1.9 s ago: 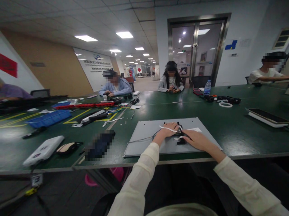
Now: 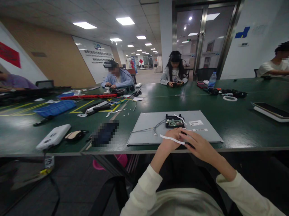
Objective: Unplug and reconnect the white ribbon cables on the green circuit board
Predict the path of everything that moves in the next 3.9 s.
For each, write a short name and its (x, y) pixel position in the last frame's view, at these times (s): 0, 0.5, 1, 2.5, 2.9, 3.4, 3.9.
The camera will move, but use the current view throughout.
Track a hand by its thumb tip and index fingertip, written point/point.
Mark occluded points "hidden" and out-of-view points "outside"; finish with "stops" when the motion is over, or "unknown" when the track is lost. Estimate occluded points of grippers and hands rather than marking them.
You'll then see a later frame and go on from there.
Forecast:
white tape strip: (173, 140) (169, 133) hidden (154, 128) stops
thin gray wire cable: (149, 128) (149, 128) (151, 128) (148, 132) (148, 132) (148, 133) (147, 135)
left hand: (183, 136)/(184, 133) (176, 135)/(179, 129) (153, 133)/(152, 130) (151, 133)/(156, 125) (153, 133)/(157, 127) (155, 129)/(153, 123) (123, 128)/(110, 121)
right hand: (188, 143)/(180, 134) (183, 138)/(176, 136) (174, 123)/(171, 122) (159, 132)/(158, 132) (156, 136)/(156, 134) (155, 146)/(154, 134) (157, 143)/(155, 140)

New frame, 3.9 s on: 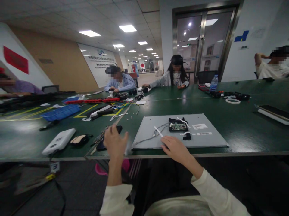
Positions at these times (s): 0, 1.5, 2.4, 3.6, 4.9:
black smartphone: (108, 137) (105, 148) (113, 149) (121, 148) (124, 150)
left hand: (128, 132)/(117, 125) (116, 153)/(86, 154) (120, 159)/(111, 151) (128, 161)/(118, 150) (114, 156)/(118, 148)
right hand: (163, 147)/(161, 143) (116, 142)/(104, 148) (123, 144)/(121, 139) (130, 142)/(127, 137) (128, 159)/(132, 136)

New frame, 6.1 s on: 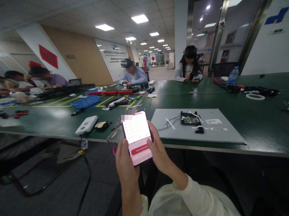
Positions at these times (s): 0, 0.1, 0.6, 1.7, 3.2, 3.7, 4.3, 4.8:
black smartphone: (138, 138) (138, 138) (139, 143) (142, 149) (145, 139) (138, 136) (133, 134) (133, 133)
left hand: (127, 138)/(130, 134) (127, 139)/(128, 135) (123, 146)/(123, 140) (129, 153)/(125, 146) (131, 139)/(132, 135) unknown
right hand: (148, 141)/(147, 122) (149, 142)/(147, 123) (150, 150)/(150, 126) (155, 160)/(150, 131) (156, 134)/(158, 121) (155, 137)/(157, 127) (154, 140)/(154, 131) (154, 139)/(153, 132)

